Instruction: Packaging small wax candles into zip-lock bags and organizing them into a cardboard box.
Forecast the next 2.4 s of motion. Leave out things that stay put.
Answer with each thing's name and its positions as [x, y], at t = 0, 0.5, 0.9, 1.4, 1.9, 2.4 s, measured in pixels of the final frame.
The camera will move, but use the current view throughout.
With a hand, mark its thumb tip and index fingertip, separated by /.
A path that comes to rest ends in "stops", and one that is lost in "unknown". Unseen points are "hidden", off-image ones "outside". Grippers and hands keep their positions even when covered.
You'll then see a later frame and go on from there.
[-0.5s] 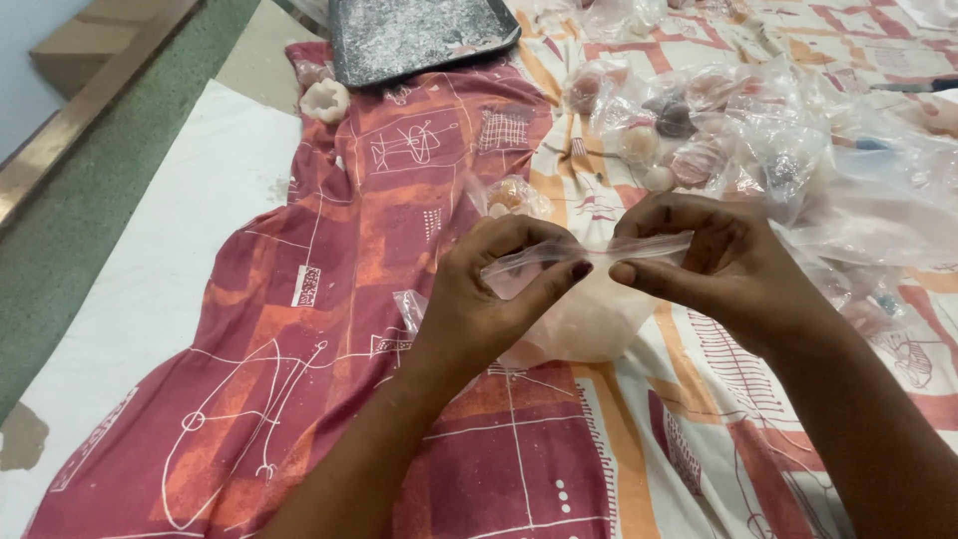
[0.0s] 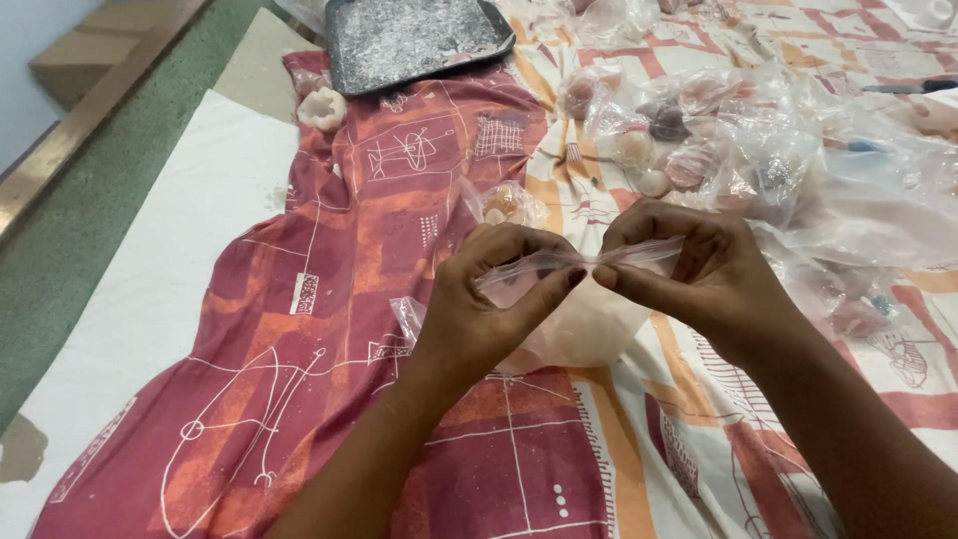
right hand: [608, 282]/[607, 266] [605, 284]/[605, 267] [620, 277]/[617, 253] [625, 277]/[624, 257] [643, 270]/[643, 253] [656, 266]/[654, 255]

